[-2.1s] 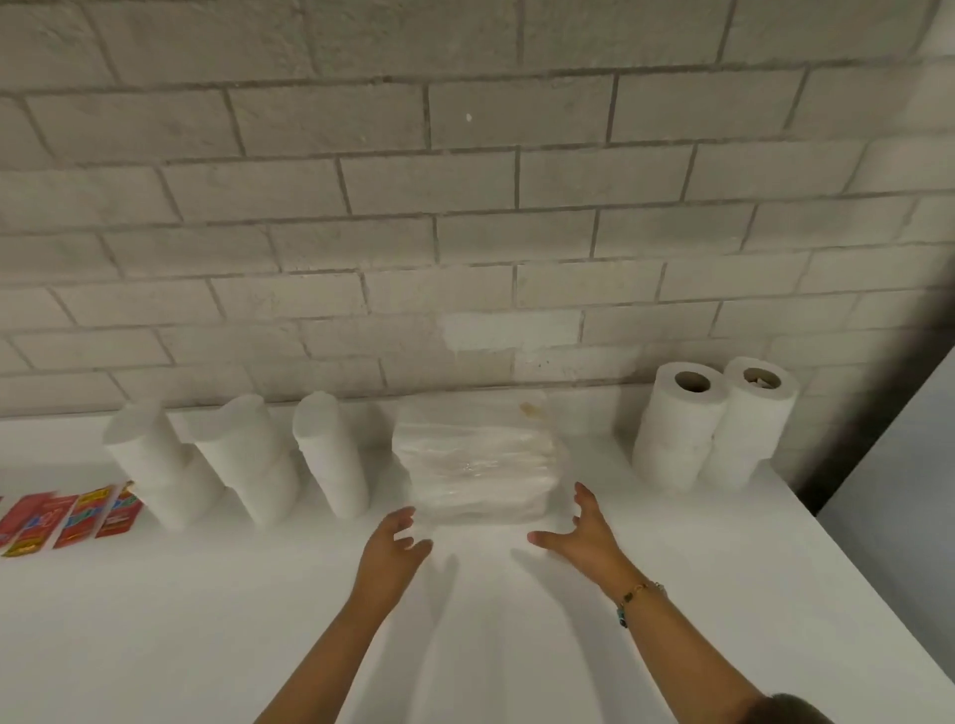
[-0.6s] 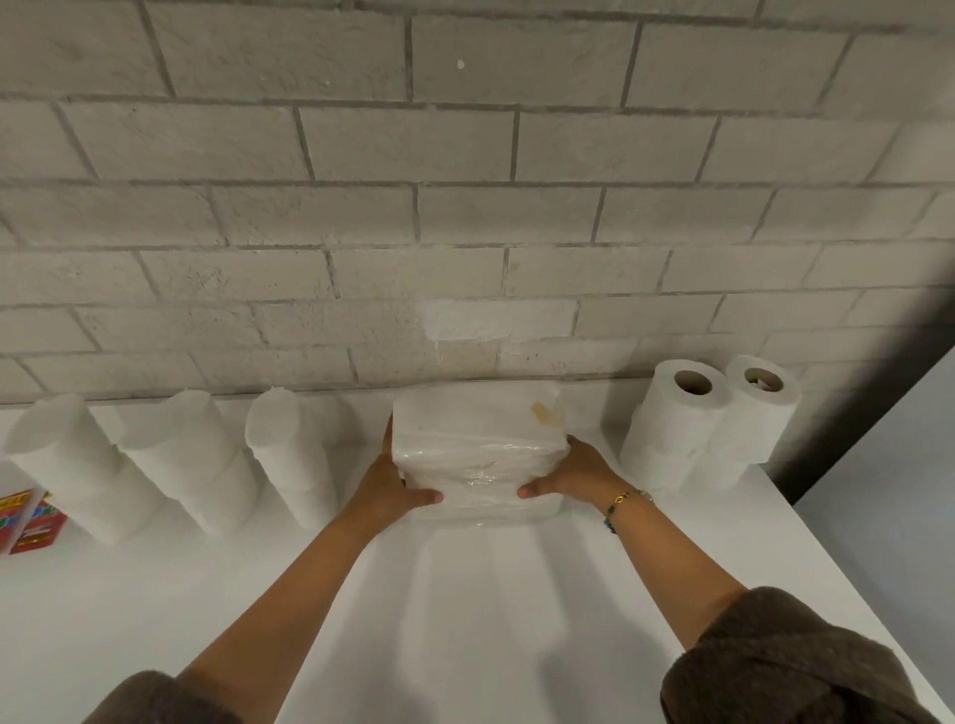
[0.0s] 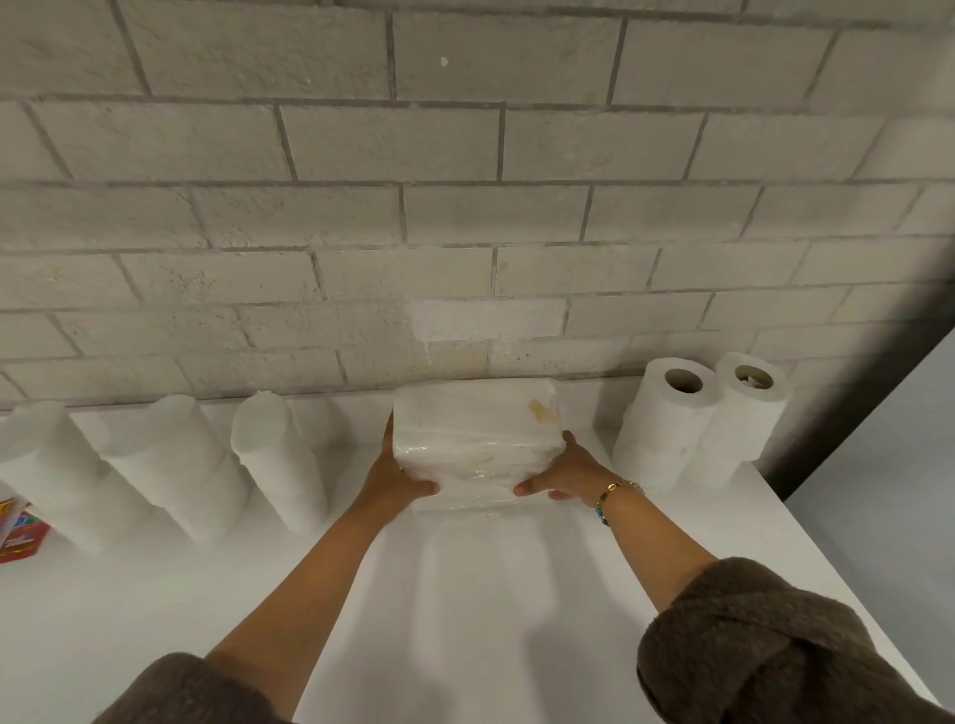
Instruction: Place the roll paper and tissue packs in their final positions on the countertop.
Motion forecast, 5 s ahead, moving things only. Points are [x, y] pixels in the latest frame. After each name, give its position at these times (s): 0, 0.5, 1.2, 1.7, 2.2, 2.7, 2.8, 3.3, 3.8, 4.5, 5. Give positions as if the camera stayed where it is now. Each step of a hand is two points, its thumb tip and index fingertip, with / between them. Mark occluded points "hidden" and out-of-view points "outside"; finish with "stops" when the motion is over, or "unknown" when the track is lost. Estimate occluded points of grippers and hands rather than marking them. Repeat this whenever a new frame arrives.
stack of flattened white paper rolls: [69, 476] [69, 476] [69, 476] [69, 476] [69, 476] [69, 476] [69, 476] [83, 472] [151, 466] [160, 458] [162, 458]
stack of flattened white paper rolls: [178, 467] [178, 467] [178, 467] [178, 467] [178, 467] [178, 467] [178, 467] [178, 467] [178, 467] [208, 459] [209, 456]
stack of flattened white paper rolls: [279, 461] [279, 461] [279, 461] [279, 461] [279, 461] [279, 461] [279, 461] [283, 459] [249, 458] [259, 448] [254, 446]
left hand: [440, 494]/[408, 412] [437, 490]/[398, 407] [410, 507]/[377, 435] [301, 586]/[303, 555] [108, 622]/[128, 588] [39, 559]/outside [49, 538]/outside [98, 485]/[53, 450] [156, 483]/[141, 442] [184, 489]/[175, 443] [183, 496]/[171, 438]
right hand: [517, 491]/[546, 442] [513, 487]/[541, 442] [535, 530]/[564, 485] [398, 590]/[410, 557] [271, 583]/[308, 544] [247, 552]/[325, 511] [246, 534]/[329, 489] [246, 495]/[308, 450] [219, 476]/[248, 453] [217, 467]/[256, 441] [212, 464]/[248, 438]

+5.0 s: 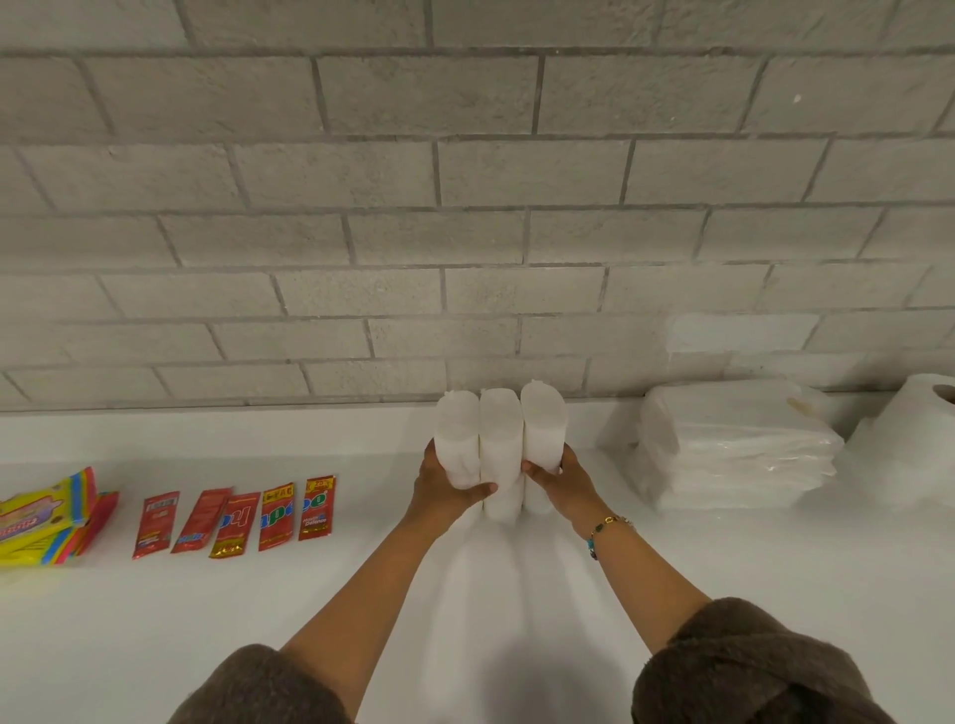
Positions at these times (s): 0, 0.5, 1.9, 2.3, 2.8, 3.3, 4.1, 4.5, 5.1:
red sachet with white label: [157, 524] [157, 524] [157, 524] [157, 524] [157, 524] [157, 524] [157, 524] [160, 522] [256, 510]
plain red sachet: [203, 519] [203, 519] [203, 519] [203, 519] [203, 519] [203, 519] [212, 510] [204, 520] [279, 512]
red sachet with gold end: [234, 525] [234, 525] [234, 525] [237, 524] [274, 515] [320, 506] [328, 505] stops
red sachet with yellow top: [276, 515] [276, 515] [276, 515] [270, 515] [299, 509] [354, 503] stops
red sachet with yellow top: [318, 508] [318, 508] [318, 508] [310, 505] [326, 504] [379, 500] stops
left hand: [507, 487]/[462, 434] [407, 535]/[390, 493] [147, 585]/[173, 559] [196, 565]/[217, 529] [246, 553]/[262, 515] [293, 544]/[307, 505] [204, 531]/[214, 497] [142, 564]/[154, 529] [230, 553]/[247, 515]
right hand: [522, 458]/[534, 437] [514, 525]/[536, 502] [233, 572]/[261, 523] [193, 557]/[259, 511] [222, 546]/[296, 505] [284, 524]/[346, 496] [231, 543]/[267, 505] [145, 567]/[186, 527] [202, 553]/[267, 516]

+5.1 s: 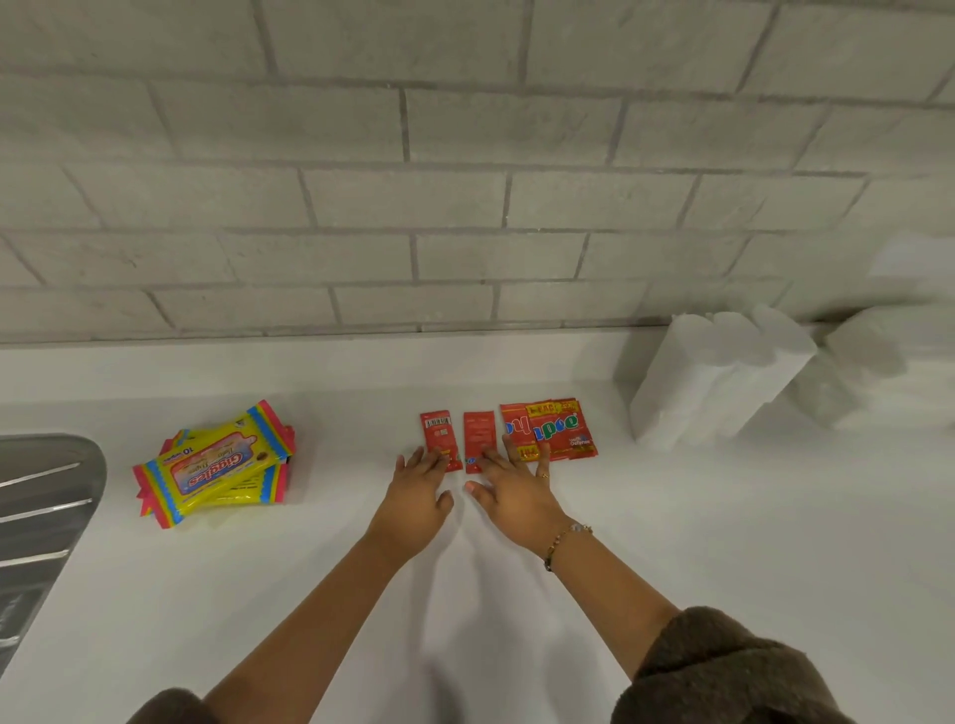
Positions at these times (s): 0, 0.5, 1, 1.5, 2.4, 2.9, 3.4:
red sachet with white label: [440, 439] [462, 437] [470, 439] stops
stack of yellow wipe packs: [216, 464] [216, 464] [230, 460] [233, 462] [238, 454] [278, 440] [324, 433]
left hand: [451, 482]/[446, 444] [461, 476]/[466, 435] [243, 498]/[214, 446] [196, 535]/[159, 489] [184, 516]/[180, 483] [226, 483]/[219, 466] [284, 472]/[271, 450]
right hand: [473, 483]/[473, 445] [475, 462]/[478, 436] [325, 491]/[356, 425] [230, 528]/[292, 451] [243, 510]/[290, 461] [294, 482]/[316, 461] [340, 474]/[362, 450]

